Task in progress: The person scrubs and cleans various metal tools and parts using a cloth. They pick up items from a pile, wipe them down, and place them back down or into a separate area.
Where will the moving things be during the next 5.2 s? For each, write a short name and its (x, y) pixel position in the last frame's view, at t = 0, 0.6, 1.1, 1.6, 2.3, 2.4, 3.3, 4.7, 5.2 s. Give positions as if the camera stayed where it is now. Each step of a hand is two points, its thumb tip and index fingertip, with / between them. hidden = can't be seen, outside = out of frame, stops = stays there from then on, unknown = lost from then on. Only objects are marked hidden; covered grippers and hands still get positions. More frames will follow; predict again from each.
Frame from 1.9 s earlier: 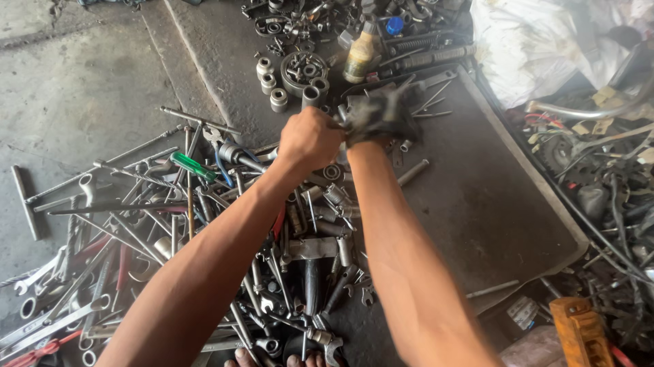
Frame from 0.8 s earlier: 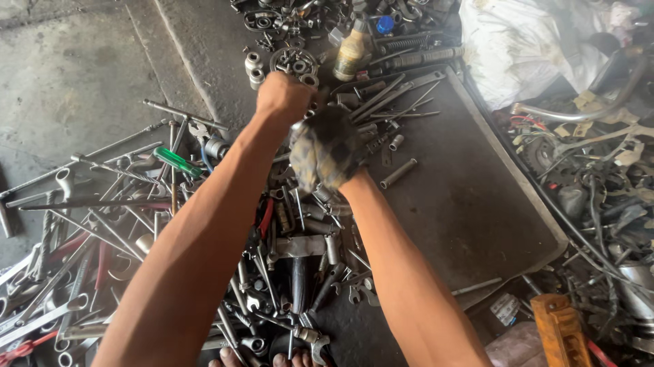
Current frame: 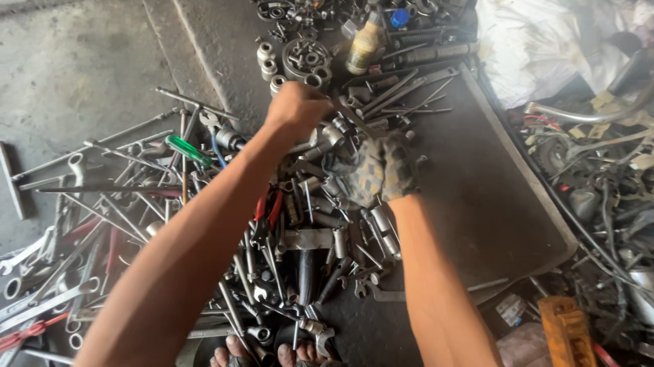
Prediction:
checkered grey and yellow cloth: (378, 171) (377, 177) (386, 171) (374, 164) (344, 199) (346, 208) (387, 137) (380, 151) (369, 151)
dark flat metal wrench: (353, 117) (387, 133) hidden hidden hidden hidden hidden hidden hidden
flat hook spanner: hidden hidden hidden hidden (294, 108) (292, 101) hidden (350, 140) (369, 114)
left hand: (326, 106)/(323, 108) (325, 139)/(306, 134) (290, 168)/(285, 167) (285, 131)/(279, 139) (296, 91)/(296, 99) (280, 72)/(280, 78) (375, 157)/(365, 166) (365, 95)/(369, 86) (354, 101)/(346, 93)
right hand: (359, 161)/(373, 159) (399, 148)/(382, 154) (412, 151)/(394, 146) (365, 140)/(352, 146) (345, 172)/(339, 175) (341, 194)/(352, 194) (408, 114)/(397, 112) (376, 141)/(369, 139) (362, 155)/(362, 149)

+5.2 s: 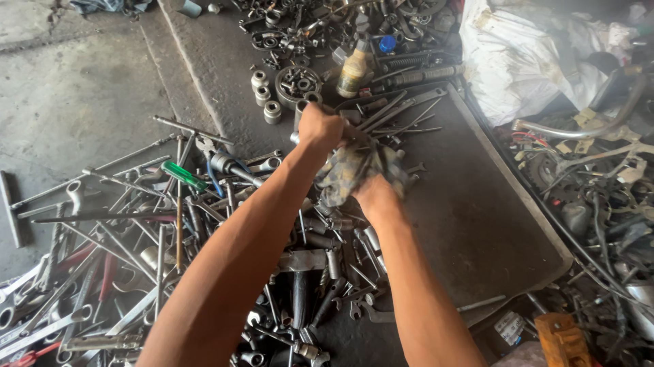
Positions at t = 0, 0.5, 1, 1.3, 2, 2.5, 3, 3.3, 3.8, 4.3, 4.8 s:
checkered grey and yellow cloth: (360, 170) (371, 183) (367, 174) (377, 181) (387, 179) (362, 194) (351, 184) (364, 192) (347, 199) stops
flat hook spanner: (358, 136) (364, 138) (397, 146) (418, 151) stops
short steel socket: hidden hidden hidden hidden (319, 185) (327, 181) (335, 177) (340, 174) (342, 165) hidden hidden
left hand: (344, 123)/(336, 115) (354, 134)/(351, 130) (306, 189)/(306, 188) (299, 205)/(305, 200) (314, 183)/(300, 179) (365, 160)/(338, 145) (337, 150)/(330, 169) (335, 149)/(334, 172) (355, 174)/(346, 155) (353, 158)/(328, 181) (334, 156)/(317, 182)
right hand: (353, 174)/(354, 168) (369, 171)/(376, 166) (383, 157)/(390, 155) (385, 157)/(384, 160) (394, 152)/(399, 151) (319, 169)/(332, 149) (339, 171)/(349, 167) (356, 166)/(369, 166) (314, 190)/(324, 168) (321, 183)/(330, 164) (337, 175)/(345, 168)

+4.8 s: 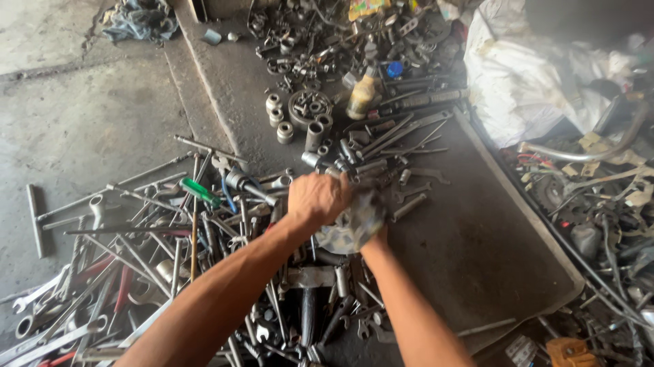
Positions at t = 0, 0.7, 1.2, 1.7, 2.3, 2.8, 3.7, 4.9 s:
checkered grey and yellow cloth: (353, 221) (354, 228) (347, 229) (351, 227) (395, 182) (412, 179) (396, 189) (350, 224)
short steel socket: hidden (350, 205) (345, 202) (345, 192) hidden hidden hidden (403, 183)
small dark socket: hidden hidden hidden hidden hidden hidden (351, 256) (345, 193)
left hand: (341, 176)/(325, 200) (354, 206)/(342, 190) (350, 211)/(347, 204) (350, 178)/(343, 192) (322, 224)/(317, 224) (320, 247)/(319, 233) (340, 281)/(340, 269) (337, 177)/(320, 208)
right hand: (345, 194)/(353, 187) (318, 219)/(324, 184) (343, 210)/(354, 200) (364, 191)/(357, 190) (429, 137)/(424, 137) (413, 150)/(412, 153) (402, 164)/(396, 164) (330, 204)/(334, 200)

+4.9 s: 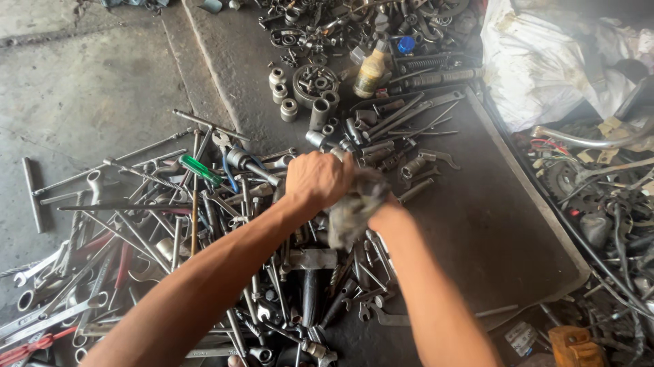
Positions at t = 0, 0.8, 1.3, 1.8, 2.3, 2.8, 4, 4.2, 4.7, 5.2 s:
checkered grey and yellow cloth: (357, 207) (350, 218) (353, 209) (390, 188) (422, 163) (406, 165) (392, 163) (383, 158) (371, 157) (338, 202)
long steel socket: (335, 240) (335, 240) (335, 240) (335, 240) (335, 240) hidden (332, 137) (367, 146) (361, 147) (374, 145)
left hand: (345, 159)/(326, 190) (353, 194)/(363, 180) (353, 156)/(351, 168) (316, 198)/(306, 194) (298, 206)/(305, 201) (329, 234)/(325, 229) (344, 138)/(321, 156) (372, 153)/(351, 143) (376, 151)/(346, 127) (380, 144)/(342, 146)
right hand: (337, 186)/(340, 182) (330, 194)/(338, 180) (365, 162)/(349, 169) (425, 147)/(406, 151) (447, 122)/(424, 126) (428, 124)/(407, 130) (400, 135)/(381, 139) (383, 129)/(364, 130) (366, 130)/(354, 131) (352, 142)/(338, 153)

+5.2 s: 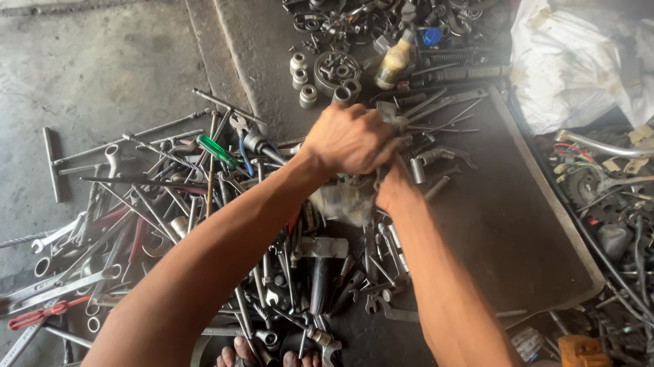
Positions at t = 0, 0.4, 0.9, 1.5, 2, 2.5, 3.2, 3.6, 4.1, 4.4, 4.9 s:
checkered grey and yellow cloth: (353, 194) (383, 152) (356, 202) (380, 186) (400, 162) (375, 183) (386, 171) (361, 209) (385, 181) (395, 108) (328, 87)
long steel socket: (396, 138) (366, 124) (378, 158) (389, 147) (382, 139) (394, 145) (387, 159) (383, 166) (401, 163) (412, 160) (412, 160)
left hand: (403, 137)/(363, 137) (368, 127)/(362, 133) (372, 120)/(352, 151) (385, 101)/(369, 124) (387, 162)/(356, 175) (381, 162)/(354, 164) (358, 134)/(340, 153) (391, 136)/(360, 145) (378, 193)/(363, 162) (357, 92)/(384, 109) (304, 68)/(339, 69)
right hand: (372, 133)/(357, 144) (393, 132)/(389, 135) (379, 143)/(368, 150) (378, 152)/(369, 152) (377, 128)/(368, 130) (375, 149)/(382, 157) (379, 145)/(375, 154) (398, 171)/(380, 174) (431, 140)/(407, 140) (427, 104)/(397, 112) (358, 202)/(357, 189)

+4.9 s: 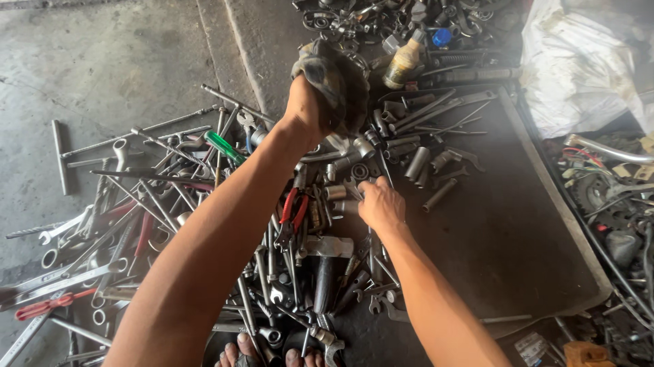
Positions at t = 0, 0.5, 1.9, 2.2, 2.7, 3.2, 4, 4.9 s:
checkered grey and yellow cloth: (335, 87) (327, 110) (343, 125) (380, 156) (359, 153) (347, 186) (354, 183) (329, 178)
brass-tinted spark plug socket: (374, 194) (378, 188) (397, 162) (394, 159) (389, 155) (384, 165) (383, 165) (420, 184)
left hand: (312, 67)/(347, 69) (308, 101)/(338, 108) (328, 93)/(328, 81) (384, 151)/(367, 145) (370, 123)/(380, 131) (373, 153)/(366, 154) (359, 160)/(359, 160) (318, 133)/(313, 137)
right hand: (363, 202)/(362, 189) (376, 203)/(373, 180) (414, 152)/(402, 179) (407, 148)/(388, 148) (388, 156)/(391, 178) (401, 150)/(397, 165) (392, 151)/(386, 147) (428, 180)/(425, 183)

